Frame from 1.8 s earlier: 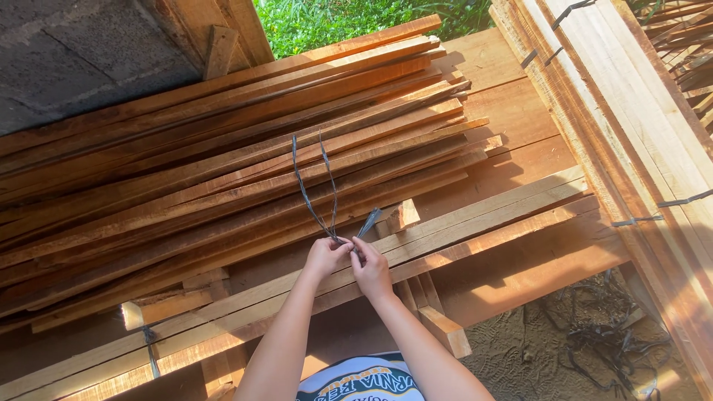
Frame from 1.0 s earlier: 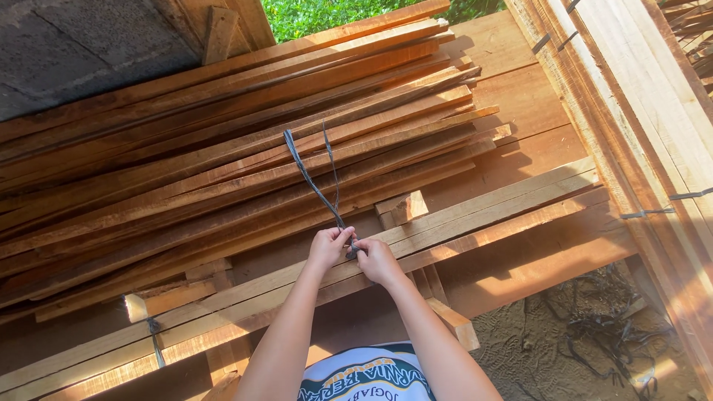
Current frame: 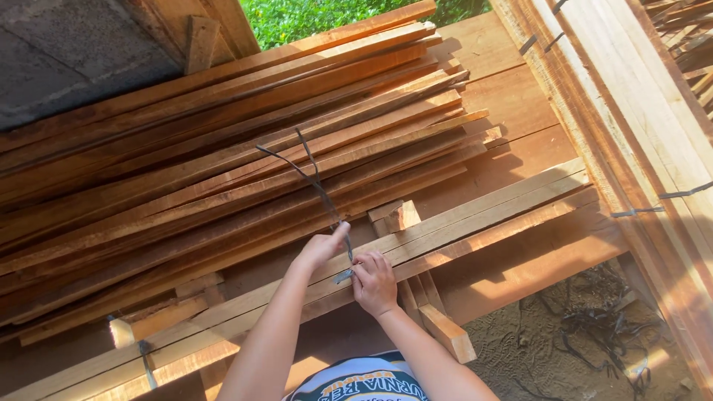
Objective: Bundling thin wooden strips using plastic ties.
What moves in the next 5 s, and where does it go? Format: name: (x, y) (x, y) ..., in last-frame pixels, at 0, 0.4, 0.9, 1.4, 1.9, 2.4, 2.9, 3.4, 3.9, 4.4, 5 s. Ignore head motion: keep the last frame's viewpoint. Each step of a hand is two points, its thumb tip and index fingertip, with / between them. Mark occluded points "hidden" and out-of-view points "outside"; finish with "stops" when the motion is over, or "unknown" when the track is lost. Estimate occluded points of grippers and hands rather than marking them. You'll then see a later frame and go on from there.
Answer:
dark plastic tie: (341, 232) (345, 226) (342, 223) (337, 219) (347, 232) (350, 233) (348, 224) (346, 223) (344, 221) (326, 234) (326, 238)
left hand: (346, 226)/(344, 249) (351, 235)/(356, 246) (342, 223)/(350, 233) (336, 220)/(344, 230) (351, 251)/(352, 249) (350, 245)/(351, 250) (347, 229)/(352, 238) (343, 227)/(350, 234) (345, 225)/(350, 234) (325, 237)/(326, 236) (322, 239)/(323, 237)
right hand: (350, 272)/(353, 272) (352, 265)/(352, 266) (348, 255)/(348, 261) (346, 262)/(347, 265) (348, 262)/(346, 262) (348, 261)/(347, 261) (348, 261)/(347, 258) (349, 256)/(348, 260) (348, 259)/(348, 262) (349, 245)/(349, 240) (352, 244)/(354, 239)

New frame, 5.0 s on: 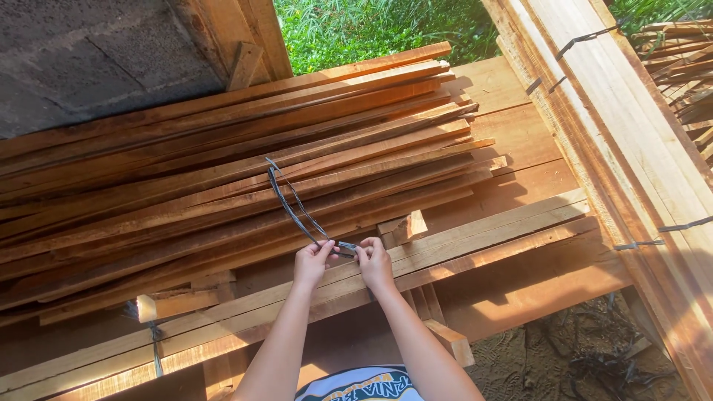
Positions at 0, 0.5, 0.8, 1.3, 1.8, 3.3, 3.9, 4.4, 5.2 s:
dark plastic tie: (334, 243) (355, 229) (357, 238) (361, 239) (364, 237) (361, 247) stops
left hand: (331, 243)/(332, 242) (356, 233)/(355, 222) (352, 258)/(357, 254) (355, 256)/(356, 252) stops
right hand: (358, 250)/(360, 246) (351, 252)/(349, 255) (353, 249)/(350, 254) (354, 249)/(354, 254) (359, 251)/(352, 249) (355, 266)/(359, 258) (361, 261)/(361, 260) (352, 263)/(355, 263) (362, 257)/(367, 262)

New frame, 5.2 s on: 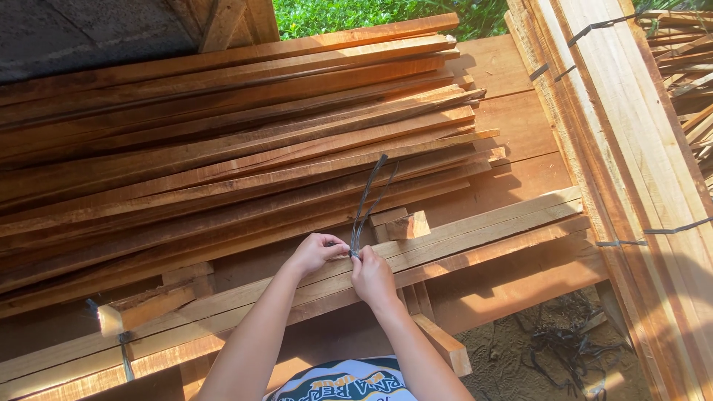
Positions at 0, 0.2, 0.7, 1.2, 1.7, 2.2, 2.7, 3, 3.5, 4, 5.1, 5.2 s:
bundle of thin wooden strips: (290, 296) (290, 296) (290, 296) (290, 296) (290, 296) (290, 296) (290, 296) (295, 298) (271, 310) (249, 324) (270, 356) (271, 362)
left hand: (346, 251)/(347, 250) (339, 246)/(340, 246) (345, 236)/(344, 237) (346, 231)/(349, 238) (345, 230)/(348, 237) (343, 230)/(346, 237) (346, 235)/(350, 244) (316, 289)/(295, 267) (301, 301)/(283, 277) (251, 342)/(251, 348) (249, 371)/(254, 364) (253, 377)/(257, 367)
right hand: (355, 260)/(359, 264) (358, 269)/(363, 273) (359, 263)/(354, 263) (366, 259)/(357, 259) (359, 267)/(353, 273) (354, 282)/(348, 286) (362, 297)/(366, 282) (334, 264)/(335, 258) (291, 276)/(309, 279) (270, 288)/(301, 286) (323, 364)/(319, 326) (328, 369)/(321, 328)

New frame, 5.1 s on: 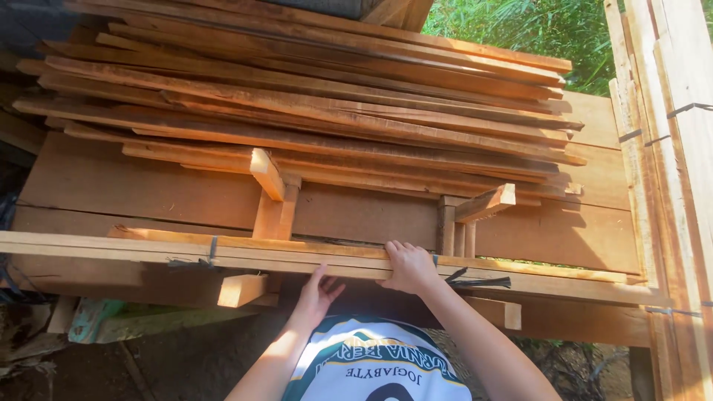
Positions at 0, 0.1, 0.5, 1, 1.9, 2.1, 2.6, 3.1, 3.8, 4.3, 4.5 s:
bundle of thin wooden strips: (343, 261) (344, 264) (369, 273) (382, 269) (378, 269) (383, 268) (352, 261) (318, 256) (315, 248) (339, 259) (337, 261)
dark plastic tie: (441, 274) (441, 274) (441, 274) (457, 275) (451, 276) (457, 274) (435, 274) stops
left hand: (324, 264)/(322, 266) (327, 269)/(324, 269) (383, 284)/(380, 298) (451, 276)/(422, 262) (413, 292)/(426, 255) (422, 289)/(436, 250) (320, 326)/(319, 325) (177, 246)/(190, 239) (187, 239)/(224, 244) (236, 331)/(236, 334) (289, 302)/(279, 303)
right hand: (383, 285)/(391, 253) (387, 290)/(392, 255) (422, 289)/(424, 285) (466, 266)/(433, 263) (456, 259)/(437, 263) (466, 254)/(436, 261) (343, 251)/(343, 241) (193, 245)/(233, 251) (177, 238)/(204, 233) (337, 221)/(349, 228) (350, 256)/(365, 246)

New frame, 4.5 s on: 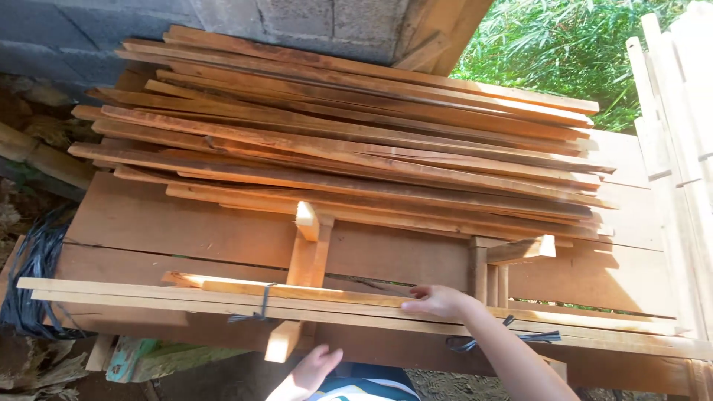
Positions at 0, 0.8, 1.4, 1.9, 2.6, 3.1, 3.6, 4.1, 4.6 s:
bundle of thin wooden strips: (390, 312) (402, 293) (407, 301) (406, 297) (410, 301) (405, 310) (397, 307) (384, 308) (384, 308)
dark plastic tie: (499, 332) (499, 332) (499, 332) (492, 317) (486, 322) (485, 322) (479, 316) (465, 303) (465, 303)
left hand: (339, 351)/(325, 350) (350, 290)/(354, 296) (409, 326)/(409, 330) (429, 282)/(401, 280) (509, 302)/(483, 289) (498, 335)/(484, 292) (482, 333)/(486, 288) (339, 347)/(343, 345) (215, 291)/(226, 304)
right hand: (405, 308)/(413, 292) (407, 316)/(412, 266) (454, 343)/(447, 344) (511, 313)/(480, 312) (524, 318)/(487, 311) (522, 318)/(482, 313) (512, 314)/(472, 317) (440, 326)/(437, 324) (255, 266)/(265, 250)

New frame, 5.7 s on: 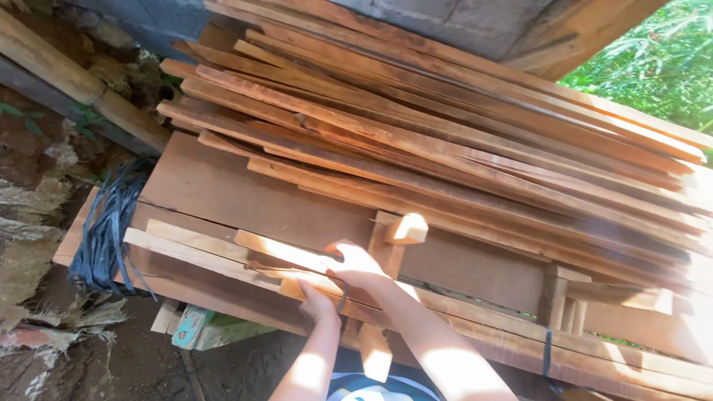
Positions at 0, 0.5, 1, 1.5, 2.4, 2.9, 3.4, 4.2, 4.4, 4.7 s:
bundle of thin wooden strips: (457, 327) (438, 321) (442, 327) (438, 326) (439, 289) (440, 287) (444, 295) (447, 300) (442, 298) (439, 295)
dark plastic tie: (547, 352) (547, 352) (547, 352) (547, 352) (547, 352) (547, 352) (547, 352) (566, 326) (553, 326) (553, 328)
left hand: (302, 270)/(317, 288) (305, 341)/(314, 349) (452, 330)/(455, 337) (445, 327)/(452, 337) (479, 330)/(486, 343) (483, 324)/(481, 282) (625, 332)/(582, 324) (605, 358)/(595, 316) (556, 348)/(569, 311) (557, 345)/(563, 317)
right hand: (323, 268)/(325, 251) (478, 331)/(489, 319) (491, 344)/(489, 326) (489, 341)/(491, 327) (489, 329)/(512, 297) (528, 334)/(541, 321) (628, 362)/(572, 334) (641, 331)/(585, 321) (640, 332)/(586, 324) (637, 333)/(607, 334)

